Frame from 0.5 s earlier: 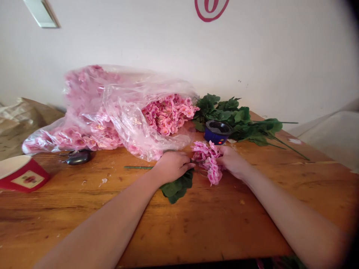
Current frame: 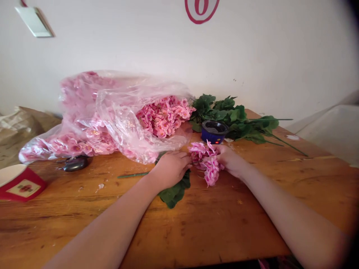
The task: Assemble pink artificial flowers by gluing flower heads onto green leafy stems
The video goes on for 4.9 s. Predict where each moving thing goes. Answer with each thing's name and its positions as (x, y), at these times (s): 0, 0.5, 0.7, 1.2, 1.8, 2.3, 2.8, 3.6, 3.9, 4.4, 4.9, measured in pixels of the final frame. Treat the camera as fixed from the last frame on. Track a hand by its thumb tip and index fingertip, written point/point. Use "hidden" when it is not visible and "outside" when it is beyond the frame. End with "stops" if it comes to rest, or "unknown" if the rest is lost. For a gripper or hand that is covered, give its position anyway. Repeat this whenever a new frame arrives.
green leafy stem: (174, 190) (175, 189) (175, 188) (169, 192) (169, 192) (170, 192) (172, 191) (184, 182) (187, 184) (188, 175) (187, 181)
pink flower cluster: (206, 161) (205, 161) (206, 160) (202, 163) (203, 164) (203, 166) (202, 165) (215, 156) (215, 155) (216, 155) (215, 157)
left hand: (190, 165)/(190, 167) (189, 164)/(190, 169) (190, 163)/(191, 168) (190, 165)/(188, 170) (190, 166)/(188, 171) (188, 167)/(188, 172) (191, 166)/(188, 172) (190, 165)/(190, 166) (190, 171)/(192, 166) (189, 166)/(185, 167) (184, 170)/(186, 168)
right hand: (210, 162)/(202, 152) (206, 161)/(198, 153) (205, 161)/(199, 151) (200, 162)/(197, 154) (204, 165)/(197, 156) (203, 167)/(196, 159) (200, 166)/(195, 159) (217, 154)/(211, 147) stops

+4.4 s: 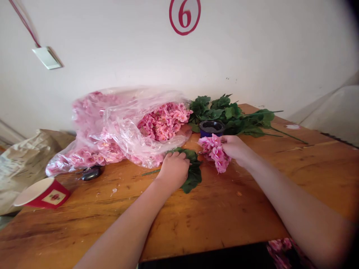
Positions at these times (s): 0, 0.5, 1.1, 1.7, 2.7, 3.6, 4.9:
green leafy stem: (190, 174) (190, 179) (187, 188) (187, 187) (186, 182) (187, 162) (185, 184)
left hand: (190, 165)/(187, 166) (186, 169)/(188, 167) (189, 176)/(189, 170) (190, 173)/(188, 174) (197, 170)/(195, 167) (193, 169)/(193, 168) (186, 168)/(186, 169)
right hand: (216, 150)/(213, 146) (214, 151)/(212, 147) (214, 154)/(210, 147) (219, 153)/(212, 145) (211, 145)/(205, 141) (202, 165)/(196, 168) (176, 112)/(174, 112)

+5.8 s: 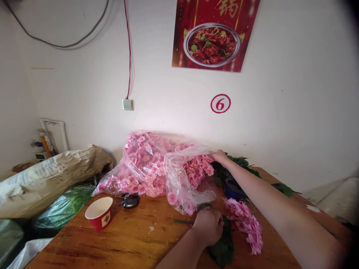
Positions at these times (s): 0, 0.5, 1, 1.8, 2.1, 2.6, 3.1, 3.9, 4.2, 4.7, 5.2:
green leafy stem: (222, 244) (220, 240) (220, 241) (219, 242) (220, 241) (227, 244) (227, 241) stops
pink flower head: hidden (224, 206) (228, 210) (228, 209) (229, 211) (239, 214) (237, 214) (254, 178) (249, 178) (242, 178) (245, 179)
left hand: (223, 224)/(222, 224) (221, 217)/(224, 208) (224, 216)/(224, 216) (219, 213)/(221, 214) (221, 221)/(227, 221) (235, 233)/(230, 220) (230, 221)/(226, 220) (233, 227)/(228, 222) (230, 221)/(227, 219) (231, 221)/(229, 221) (231, 222)/(228, 225)
right hand: (209, 153)/(208, 154) (226, 219)/(223, 218) (235, 205)/(234, 218) (225, 219)/(222, 211) (225, 221)/(231, 196) (237, 212)/(233, 210) (236, 211)/(233, 205) (247, 177)/(249, 177) unknown

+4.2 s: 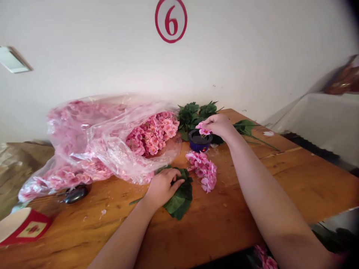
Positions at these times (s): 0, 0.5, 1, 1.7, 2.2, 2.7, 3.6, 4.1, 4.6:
pink flower head: (204, 129) (200, 130) (202, 129) (196, 126) (193, 162) (193, 162) (193, 162) (191, 163) (190, 161)

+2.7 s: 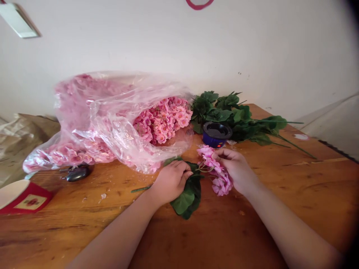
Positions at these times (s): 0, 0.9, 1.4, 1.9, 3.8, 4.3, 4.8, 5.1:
green leafy stem: (187, 197) (186, 197) (186, 198) (186, 197) (192, 186) stops
pink flower head: (208, 158) (208, 157) (204, 158) (203, 155) hidden (210, 166) (207, 163) (205, 162)
left hand: (190, 172)/(190, 175) (190, 172)/(190, 176) (189, 174)/(190, 177) (189, 173)/(189, 175) (188, 171)/(192, 169) (188, 173)/(192, 171) (188, 174)/(193, 168) (189, 173)/(193, 167)
right hand: (211, 156)/(215, 158) (202, 170)/(204, 155) (199, 167)/(199, 154) (198, 164)/(199, 152) unknown

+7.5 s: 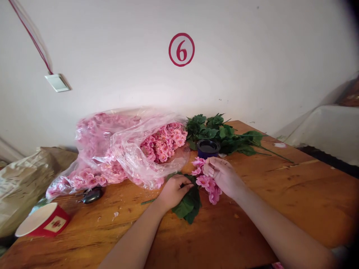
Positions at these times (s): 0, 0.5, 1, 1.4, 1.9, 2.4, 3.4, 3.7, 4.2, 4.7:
pink flower head: hidden hidden hidden hidden (180, 163) (177, 155) (175, 152) (177, 154) (178, 168) (179, 169)
left hand: (193, 185)/(193, 189) (192, 186)/(193, 189) (192, 189)/(192, 189) (192, 190)/(192, 189) (190, 185)/(189, 184) (191, 185)/(191, 186) (191, 184)/(191, 187) (191, 184)/(190, 187) (188, 187)/(192, 181) (186, 178)/(189, 187)
right hand: (210, 160)/(213, 170) (212, 178)/(215, 180) (181, 167)/(183, 163) (165, 143)/(169, 148) (184, 161)/(183, 162) (186, 161)/(185, 163) (191, 157)/(189, 158) (193, 156)/(193, 159) (190, 173)/(188, 177) (194, 176)/(195, 181)

